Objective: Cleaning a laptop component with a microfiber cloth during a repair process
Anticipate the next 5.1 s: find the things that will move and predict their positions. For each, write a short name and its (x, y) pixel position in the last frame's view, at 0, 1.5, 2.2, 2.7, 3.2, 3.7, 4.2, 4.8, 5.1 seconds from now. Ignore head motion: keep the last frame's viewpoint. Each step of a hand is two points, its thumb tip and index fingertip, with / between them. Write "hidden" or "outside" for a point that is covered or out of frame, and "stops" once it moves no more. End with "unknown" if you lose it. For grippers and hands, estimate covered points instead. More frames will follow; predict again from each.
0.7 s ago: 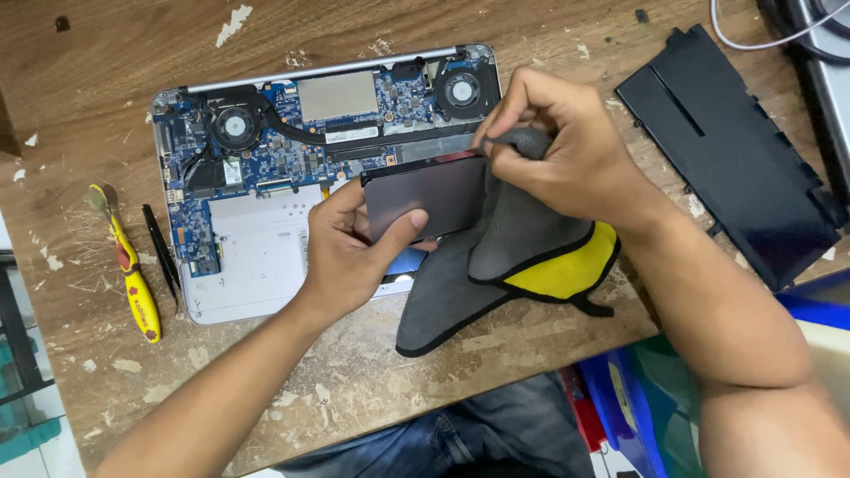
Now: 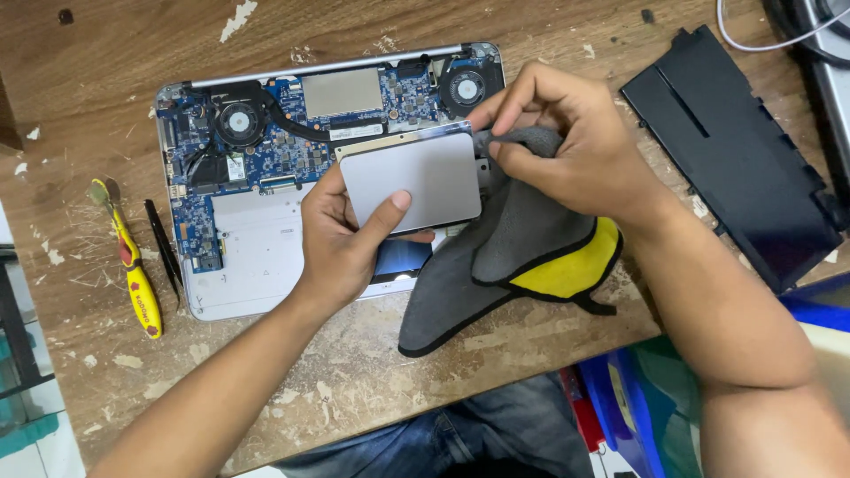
gray laptop touchpad: (412, 181) (423, 199) (422, 192) (423, 194) (404, 177) (402, 175) (413, 189) (412, 190) (428, 207)
left hand: (404, 199)/(389, 161) (411, 202)/(418, 164) (403, 197)/(414, 167) (401, 203)/(407, 179) (376, 188)/(381, 166) (373, 182)/(381, 150) (387, 197)/(395, 162) (389, 197)/(400, 167) (404, 210)/(415, 189)
right hand: (491, 145)/(503, 133) (472, 148)/(481, 134) (475, 144)/(494, 134) (475, 167)/(475, 155) (469, 189)/(467, 176) (478, 200)/(472, 191) (471, 190)/(473, 176) (472, 194)/(479, 181) (480, 166)/(487, 153)

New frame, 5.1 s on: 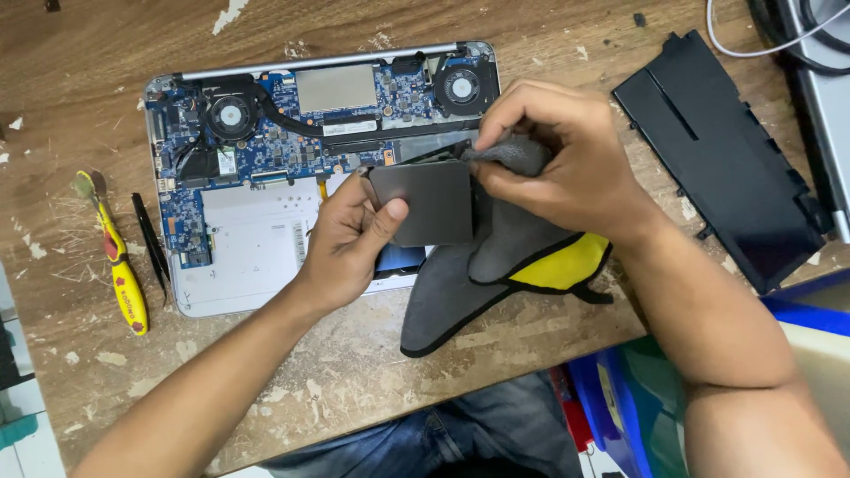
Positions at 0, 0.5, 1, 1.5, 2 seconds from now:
gray laptop touchpad: (421, 203) (423, 203) (403, 185) (388, 165) (384, 154)
left hand: (398, 205)/(408, 185) (404, 205)/(415, 173) (379, 191)/(387, 162) (361, 173)/(368, 142) (365, 175)/(357, 135)
right hand: (474, 162)/(481, 149) (470, 146)/(483, 141) (456, 168)/(460, 155) (462, 188)/(455, 177) (455, 165)/(452, 155)

